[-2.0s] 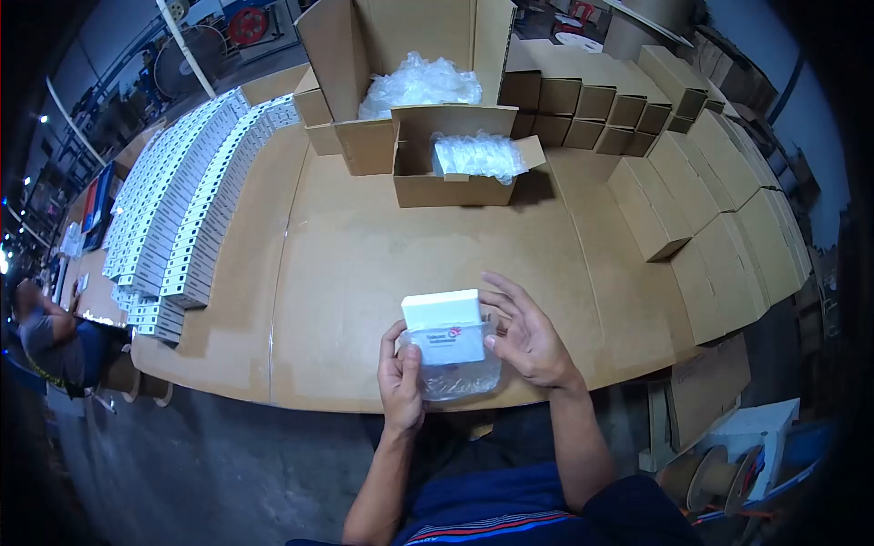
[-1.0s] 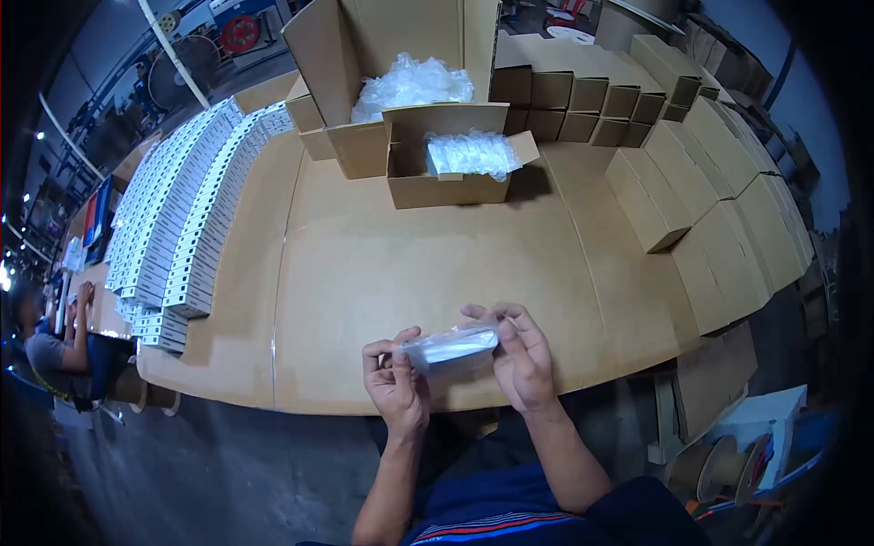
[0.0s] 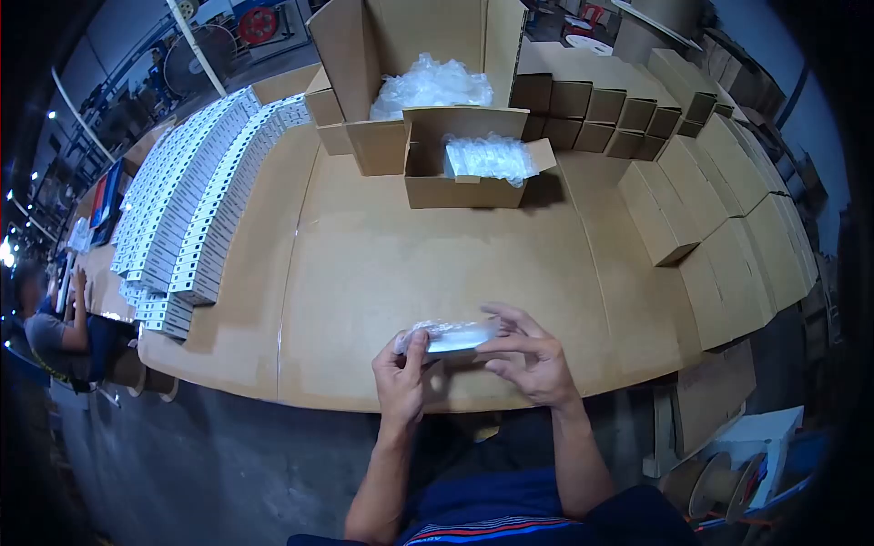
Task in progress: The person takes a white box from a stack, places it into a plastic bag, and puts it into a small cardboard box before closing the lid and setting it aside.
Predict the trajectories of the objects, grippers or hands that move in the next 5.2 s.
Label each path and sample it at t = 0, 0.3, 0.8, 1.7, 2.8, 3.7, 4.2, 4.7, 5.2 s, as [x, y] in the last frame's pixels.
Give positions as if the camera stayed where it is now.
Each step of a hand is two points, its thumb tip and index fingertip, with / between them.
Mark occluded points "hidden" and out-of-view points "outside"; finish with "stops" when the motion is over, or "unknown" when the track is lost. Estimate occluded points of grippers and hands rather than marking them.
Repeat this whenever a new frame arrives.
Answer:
white box: [457, 340] [459, 354] [464, 345] [448, 145] [438, 159] stops
clear plastic bag: [449, 337] [451, 351] [455, 346] [448, 139] [438, 155] stops
white box: hidden hidden hidden [297, 97] [297, 97] [292, 100] [265, 113] [382, 94] [445, 39]
left hand: [417, 332]/[431, 332] [409, 331]/[419, 349] [449, 357]/[446, 337] [424, 217]/[411, 172] [349, 199]/[338, 176] [294, 116]/[291, 106] [266, 132]/[257, 124] [337, 118]/[330, 114] [398, 74]/[390, 77]
right hand: [489, 363]/[483, 344] [475, 365]/[473, 342] [483, 345]/[483, 318] [445, 152]/[451, 145] [408, 173]/[417, 144] [307, 126]/[293, 101] [281, 121]/[276, 89] [386, 104]/[372, 108] [425, 57]/[433, 51]

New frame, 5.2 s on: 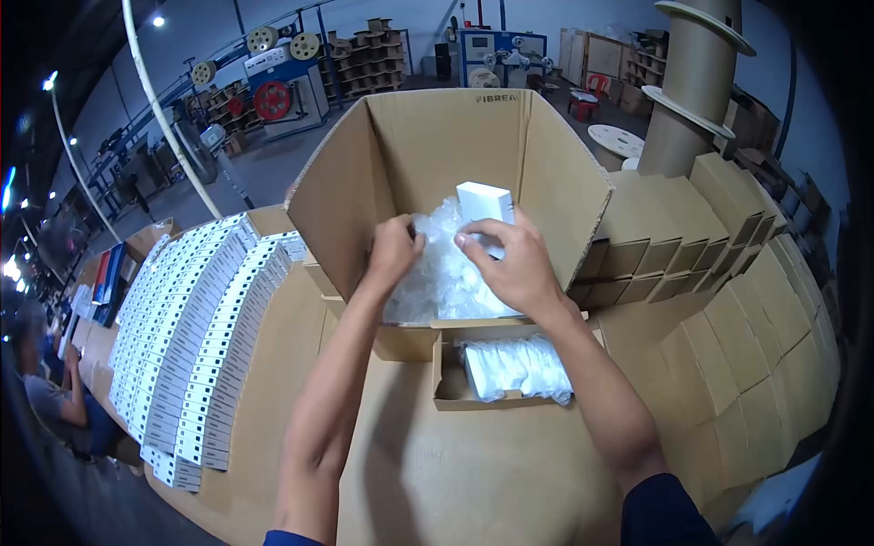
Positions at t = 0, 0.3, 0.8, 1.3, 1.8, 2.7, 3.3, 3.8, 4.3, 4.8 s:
white box: [486, 213] [480, 237] [547, 497] outside outside outside outside outside outside [487, 542]
clear plastic bag: [432, 235] [437, 280] [485, 530] outside outside outside outside outside outside outside
left hand: [419, 235]/[409, 237] [432, 289]/[422, 285] [488, 523]/[465, 492] outside outside/[443, 539] outside outside outside outside outside/[469, 534]
right hand: [460, 247]/[470, 233] [451, 308]/[464, 271] [528, 526]/[531, 510] outside outside outside outside outside outside outside/[534, 541]

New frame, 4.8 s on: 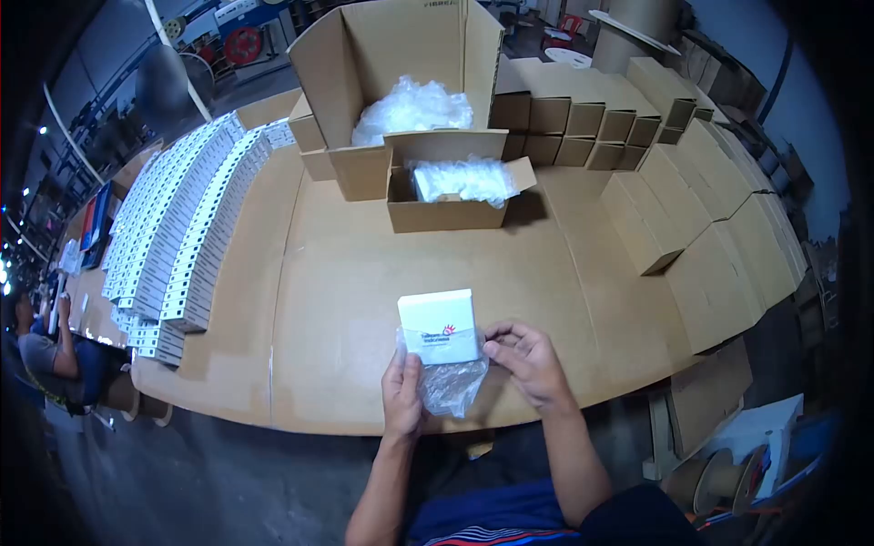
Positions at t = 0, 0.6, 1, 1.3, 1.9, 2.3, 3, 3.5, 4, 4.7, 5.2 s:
white box: [438, 329] [454, 348] [454, 337] [457, 346] [450, 356] [459, 347] [444, 363] [427, 234] [410, 171] [406, 189] [408, 189]
clear plastic bag: [445, 370] [450, 352] [448, 334] [451, 347] [445, 350] [445, 346] [430, 366] [420, 225] [408, 162] [406, 183] [410, 184]
left hand: [411, 352]/[422, 331] [415, 350]/[421, 317] [406, 340]/[407, 310] [426, 346]/[440, 343] [402, 340]/[419, 352] [402, 349]/[381, 331] [429, 375]/[416, 341] [386, 276]/[364, 241] [396, 229]/[380, 190] [395, 234]/[378, 194] [298, 207]/[286, 182]
right hand: [489, 346]/[485, 332] [494, 327]/[487, 325] [467, 341]/[468, 305] [468, 351]/[465, 333] [472, 367]/[466, 343] [473, 361]/[475, 338] [475, 374]/[471, 358] [451, 255]/[457, 242] [409, 184]/[413, 169] [411, 194]/[420, 197] [297, 204]/[299, 174]

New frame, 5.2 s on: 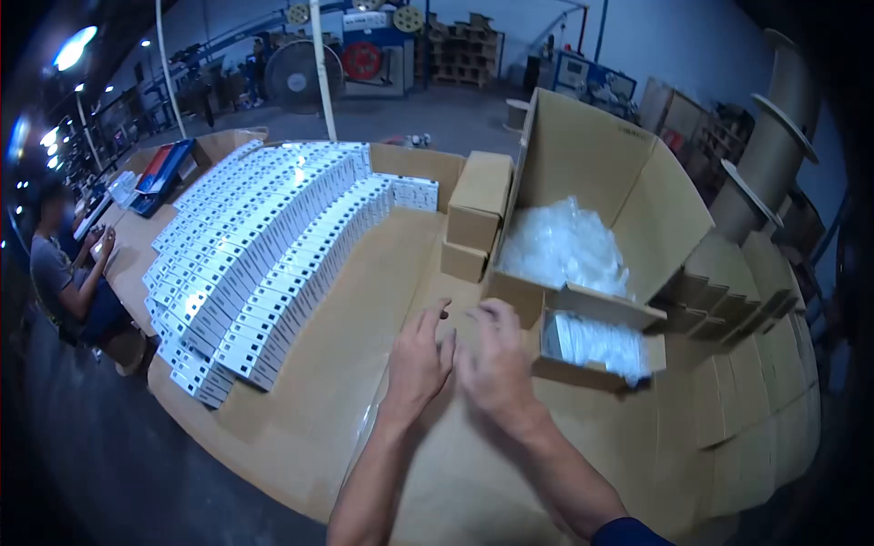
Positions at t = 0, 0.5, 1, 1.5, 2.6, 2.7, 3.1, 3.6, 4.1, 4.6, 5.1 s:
white box: [417, 184] [418, 186] [423, 201] [432, 285] [650, 278] [649, 315] [636, 473] [581, 538] [577, 538] [586, 533] [585, 529]
clear plastic bag: hidden hidden hidden hidden [611, 275] [625, 322] [585, 476] [547, 545] outside [558, 542] [545, 519]
left hand: [453, 330]/[448, 294] [417, 203]/[417, 182] [413, 207]/[413, 198] [425, 318]/[418, 299] [617, 260]/[604, 258] [633, 290]/[618, 308] [583, 483]/[578, 469] outside/[525, 540] outside outside/[562, 535] [531, 533]/[517, 509]
right hand: [465, 338]/[478, 302] [447, 244]/[458, 206] [448, 240]/[456, 205] [477, 276]/[490, 232] [627, 295]/[631, 291] [632, 337]/[631, 334] [613, 494]/[612, 493] outside/[563, 542] outside outside/[571, 543] [574, 539]/[568, 540]

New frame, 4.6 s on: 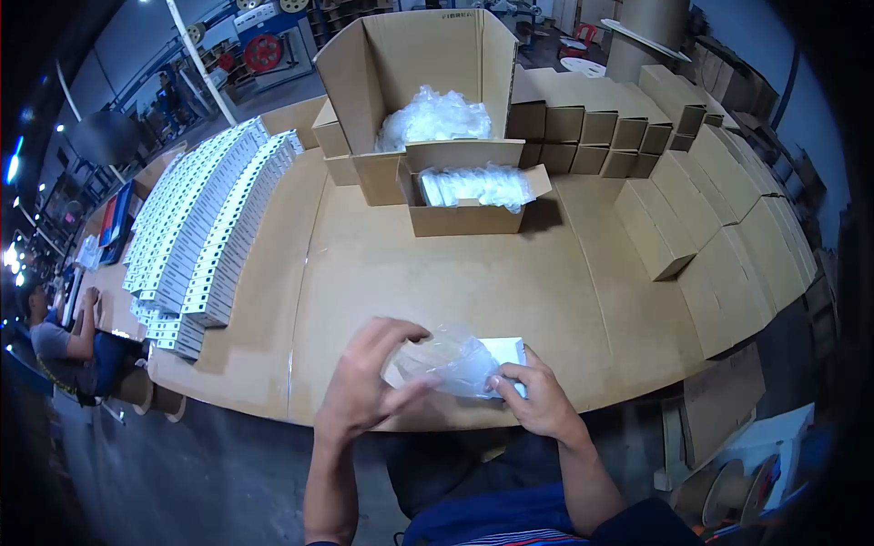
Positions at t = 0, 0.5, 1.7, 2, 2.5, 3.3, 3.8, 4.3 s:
white box: [498, 363] [491, 355] [443, 346] [444, 340] [449, 342] [446, 369] [453, 370] [458, 374]
clear plastic bag: [448, 364] [440, 348] [460, 385] [457, 386] [446, 381] [445, 373] [450, 368] [450, 375]
left hand: [433, 357]/[422, 339] [428, 364]/[410, 343] [468, 396]/[448, 365] [466, 397]/[445, 368] [448, 384]/[435, 358] [402, 371]/[418, 343] [399, 377]/[414, 346] [429, 372]/[443, 369]
right hand: [493, 383]/[493, 381] [483, 369]/[484, 375] [480, 354]/[456, 347] [487, 339]/[452, 321] [476, 353]/[456, 328] [482, 363]/[479, 355] [463, 377]/[468, 341] [481, 367]/[479, 361]

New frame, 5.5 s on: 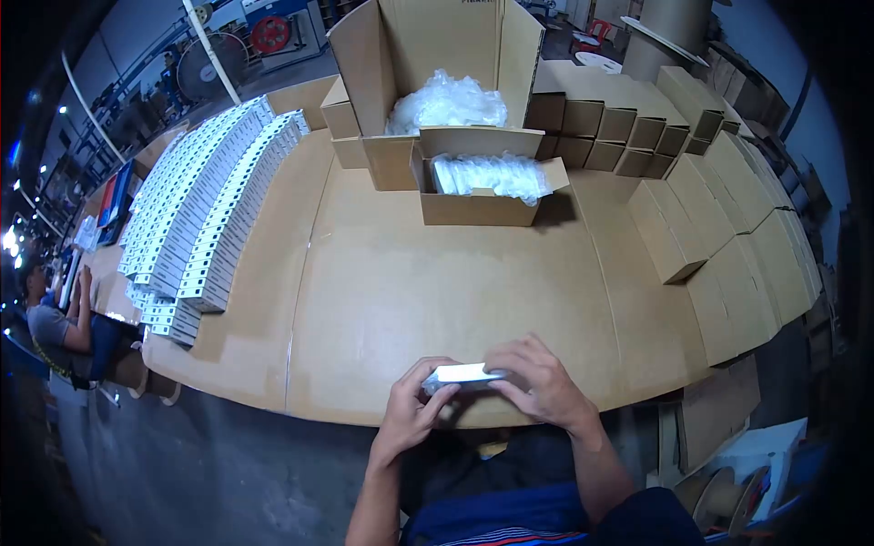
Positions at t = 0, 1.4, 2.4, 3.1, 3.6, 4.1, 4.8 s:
white box: [466, 375] [427, 175] hidden hidden [430, 177] stops
clear plastic bag: [457, 378] [429, 172] hidden hidden [433, 173] stops
white box: [201, 302] [201, 302] [205, 298] [212, 317] [310, 241] [505, 55] [452, 66]
left hand: [456, 387]/[456, 369] [413, 216]/[414, 186] [218, 322]/[191, 297] [206, 335]/[196, 320] [310, 276]/[300, 251] [459, 115]/[460, 105] [413, 60]/[410, 60]
right hand: [494, 383]/[490, 362] [420, 197]/[427, 177] [230, 293]/[201, 277] [235, 289]/[204, 276] [306, 235]/[290, 227] [499, 70]/[485, 57] [434, 76]/[444, 71]

